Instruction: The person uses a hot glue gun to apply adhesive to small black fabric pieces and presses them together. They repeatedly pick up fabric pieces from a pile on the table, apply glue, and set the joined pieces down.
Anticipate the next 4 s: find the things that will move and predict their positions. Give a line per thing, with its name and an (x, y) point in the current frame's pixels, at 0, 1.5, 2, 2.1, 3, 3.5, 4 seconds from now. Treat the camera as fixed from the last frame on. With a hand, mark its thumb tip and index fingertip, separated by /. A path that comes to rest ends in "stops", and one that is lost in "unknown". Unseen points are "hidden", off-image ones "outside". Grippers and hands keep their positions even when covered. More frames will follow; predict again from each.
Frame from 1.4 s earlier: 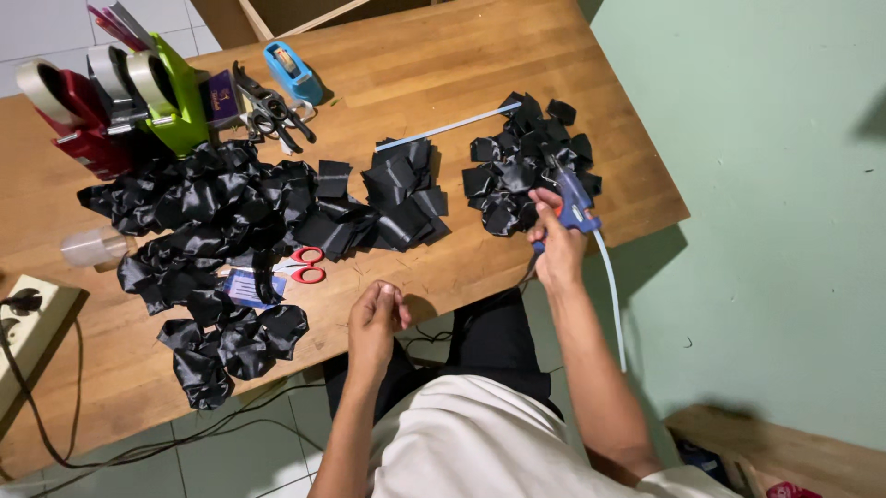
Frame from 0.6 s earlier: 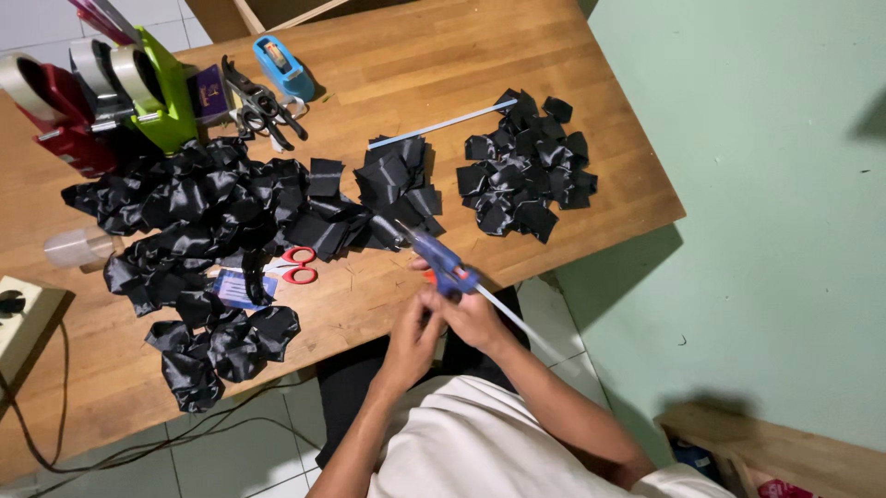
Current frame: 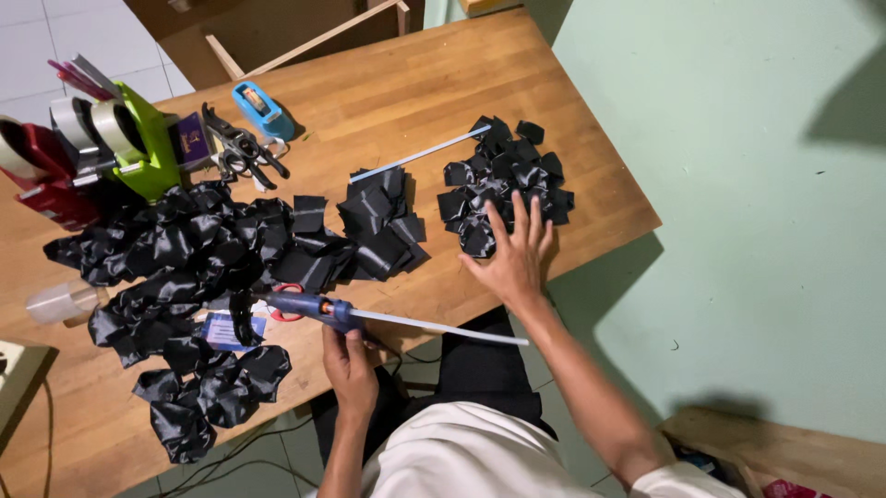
blue hot glue gun: (316, 308) (333, 297) (341, 293) stops
pile of folded black fabric petals: (507, 185) (506, 163) stops
left hand: (350, 331)/(350, 313) (361, 328)/(362, 319) (364, 330)/(367, 323) (365, 330)/(367, 323) (367, 328)/(370, 320) (368, 328)/(371, 323) (371, 330)/(376, 324)
right hand: (459, 257)/(487, 200) (486, 218)/(482, 217) (487, 229)/(484, 236) (485, 233)/(480, 233) (496, 235)/(494, 251) (488, 245)/(482, 245) (485, 251)/(480, 245)

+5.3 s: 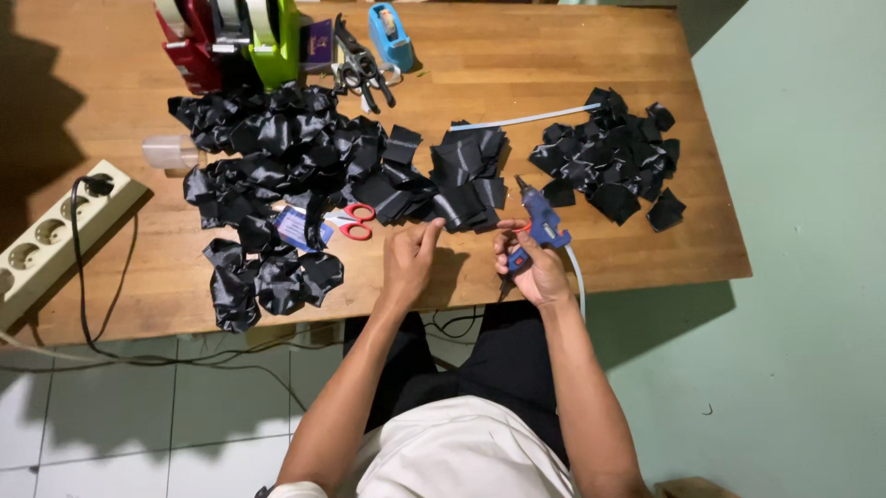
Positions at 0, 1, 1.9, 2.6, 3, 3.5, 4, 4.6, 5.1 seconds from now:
blue hot glue gun: (540, 221) (544, 221) (544, 220) (546, 221) (546, 221) (531, 237) (517, 264) (501, 270) (494, 269)
black satin fabric piece: hidden hidden hidden (434, 210) (417, 216) (462, 262) (462, 284) (444, 293) (435, 296)
left hand: (441, 223)/(429, 256) (433, 200)/(439, 197) (430, 199)/(424, 212) (422, 197)/(428, 195) (423, 208)/(428, 197) (456, 260)/(458, 250) (467, 278)/(462, 265) (457, 285)/(454, 279) (449, 288)/(447, 284)
right hand: (518, 231)/(500, 222) (521, 229)/(504, 220) (522, 228)/(504, 218) (523, 228)/(505, 219) (523, 229)/(506, 219) (503, 253)/(499, 234) (481, 276)/(485, 267) (464, 282)/(467, 273) (459, 285)/(461, 277)

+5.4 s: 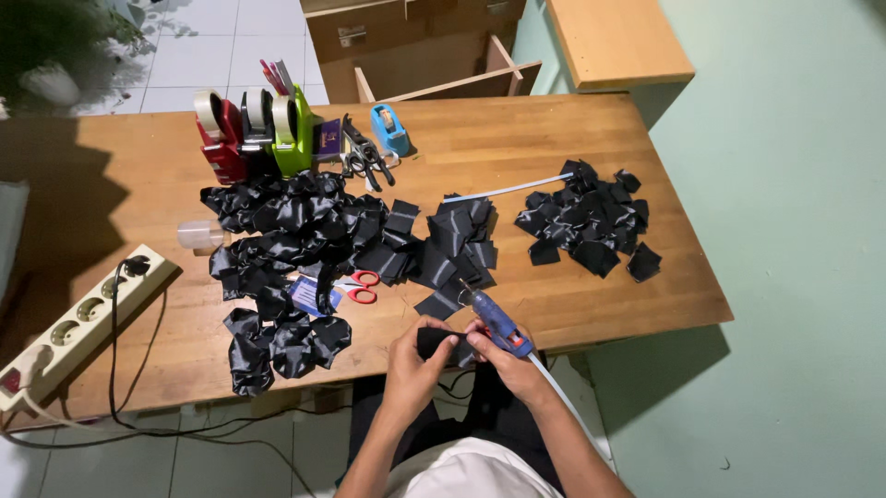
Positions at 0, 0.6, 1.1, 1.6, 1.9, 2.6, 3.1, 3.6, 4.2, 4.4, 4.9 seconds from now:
blue hot glue gun: (498, 324) (510, 306) (510, 316) (503, 315) (503, 307) (509, 318) (514, 329) (516, 322) (509, 310) (519, 308) (509, 325)
black satin fabric piece: (444, 346) (435, 321) (428, 306) (423, 308) (426, 308) (459, 327) (460, 333) (459, 331) (463, 344) (458, 334) (448, 323)
left hand: (453, 337)/(449, 337) (443, 312)/(449, 303) (433, 300)/(438, 288) (431, 299)/(435, 291) (433, 299)/(437, 292) (457, 311)/(466, 316) (454, 314)/(462, 326) (466, 321)/(465, 318) (472, 319)/(476, 312) (453, 312)/(457, 306) (440, 299)/(450, 290)
right hand: (471, 334)/(468, 332) (495, 314)/(480, 311) (493, 313)/(496, 327) (493, 315)/(498, 331) (490, 304)/(489, 323) (477, 321)/(478, 308) (478, 326)/(477, 315) (483, 321)/(481, 324) (478, 309)/(480, 310) (498, 312)/(491, 311) (494, 326)/(504, 334)

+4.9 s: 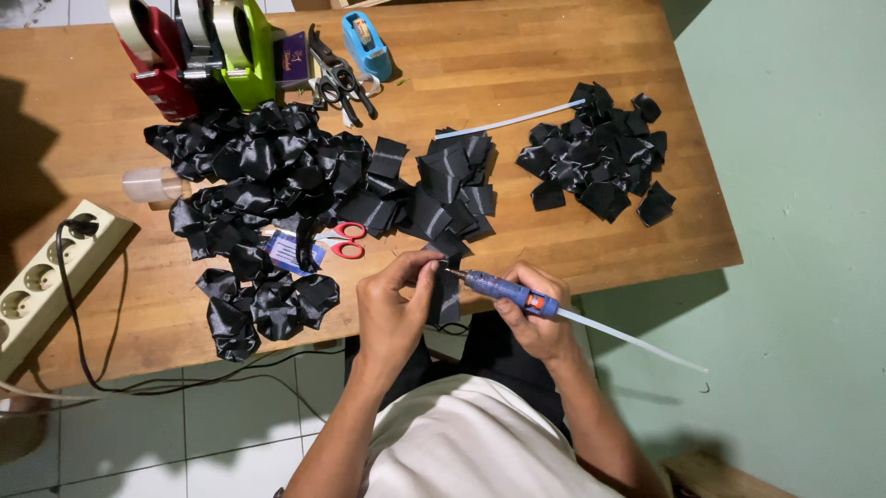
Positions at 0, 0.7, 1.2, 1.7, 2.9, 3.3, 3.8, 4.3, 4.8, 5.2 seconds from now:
blue hot glue gun: (511, 293) (528, 273) (515, 283) (516, 292) (512, 280) (510, 277) (532, 272) (522, 274) (537, 268) (535, 295)
black satin fabric piece: (443, 293) (460, 302) (469, 317) (468, 316) (472, 319) (473, 315) (477, 308) (475, 302) (481, 289) (448, 256)
left hand: (432, 266)/(444, 256) (456, 278)/(466, 271) (462, 289)/(472, 301) (460, 282)/(466, 301) (472, 293)/(473, 295) (467, 288)/(469, 290) (462, 286)/(459, 289) (465, 279)/(465, 279) (480, 296)/(477, 293) (443, 264)/(445, 271)
right hand: (495, 297)/(505, 301) (486, 276)/(492, 286) (476, 278)/(476, 278) (478, 287)/(475, 289) (482, 293)/(484, 278) (474, 290)/(479, 276) (497, 276)/(495, 273) (479, 289)/(490, 265) (497, 280)/(505, 268) (531, 298)/(511, 300)

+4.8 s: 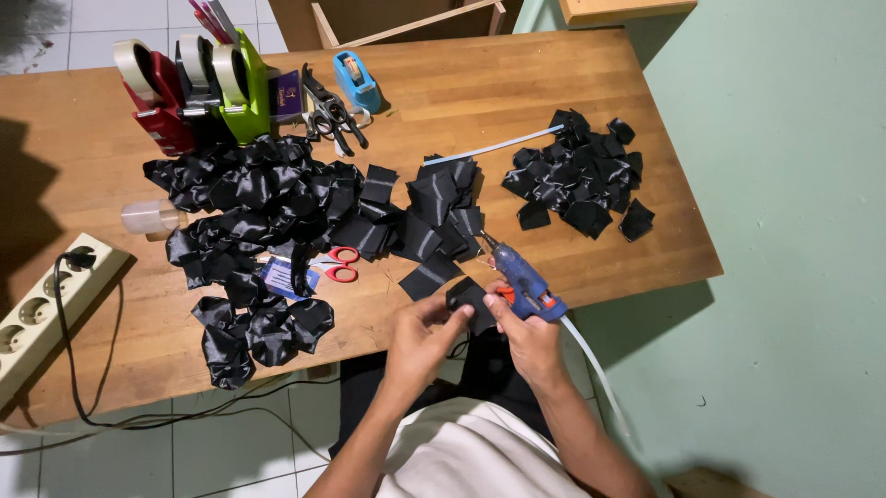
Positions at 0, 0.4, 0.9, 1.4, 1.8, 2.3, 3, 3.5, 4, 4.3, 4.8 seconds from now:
blue hot glue gun: (523, 282) (522, 307) (508, 309) (534, 287) (523, 300) (524, 302) (524, 298) (519, 291) (521, 279) (535, 289) (510, 313)
black satin fabric piece: (471, 304) (437, 273) (432, 273) (442, 275) (461, 292) (462, 287) (463, 299) (464, 300) (470, 285) (448, 275) (442, 268)
left hand: (470, 311)/(467, 308) (433, 281)/(434, 287) (427, 279)/(431, 289) (441, 290)/(444, 287) (467, 306)/(469, 302) (470, 307)/(472, 307) (474, 308)/(479, 310) (473, 310)/(476, 306) (470, 302)/(464, 301) (441, 289)/(438, 276) (432, 282)/(434, 270)
right hand: (486, 295)/(493, 282) (517, 310)/(499, 313) (497, 312)/(503, 319) (505, 306)/(499, 288) (481, 306)/(482, 297) (482, 306)/(483, 299) (489, 302)/(494, 296) (493, 305)/(492, 275) (490, 288)/(492, 282) (506, 292)/(498, 286) (501, 317)/(496, 312)

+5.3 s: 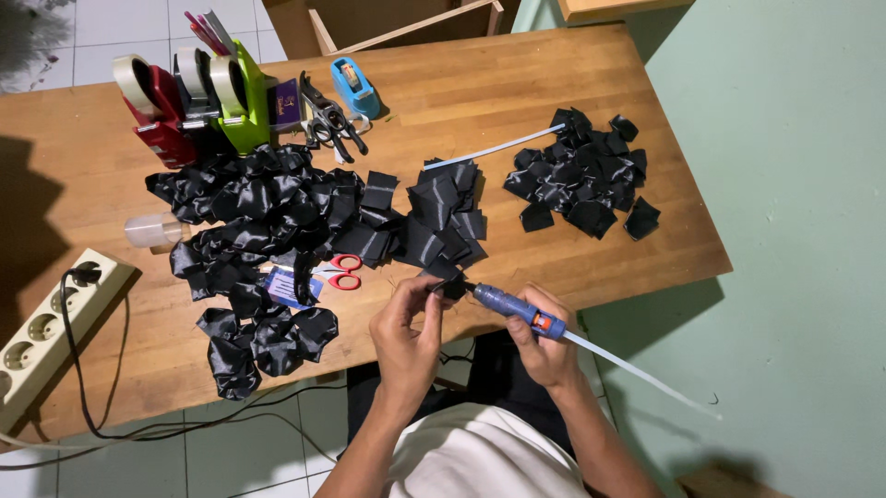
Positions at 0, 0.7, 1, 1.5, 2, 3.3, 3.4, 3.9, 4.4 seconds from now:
blue hot glue gun: (516, 308) (528, 317) (534, 311) (526, 298) (519, 297) (512, 291) (517, 293) (552, 290) (543, 306)
black satin fabric piece: (446, 279) (470, 289) (475, 294) (474, 302) (473, 297) (470, 303) (472, 300) (464, 300) (466, 308)
left hand: (433, 293)/(442, 284) (463, 304)/(469, 296) (476, 312)/(481, 305) (489, 326)/(480, 311) (470, 312)/(454, 297) (461, 319)/(445, 321) (460, 319)/(444, 321) (453, 319)/(440, 305) (453, 325)/(450, 318)
right hand: (508, 312)/(513, 323) (481, 319)/(486, 311) (497, 305)/(503, 301) (487, 310)/(493, 303) (482, 311)/(485, 304) (479, 312)/(487, 300) (482, 313)/(490, 298) (517, 297)/(510, 298) (507, 314)/(498, 299)

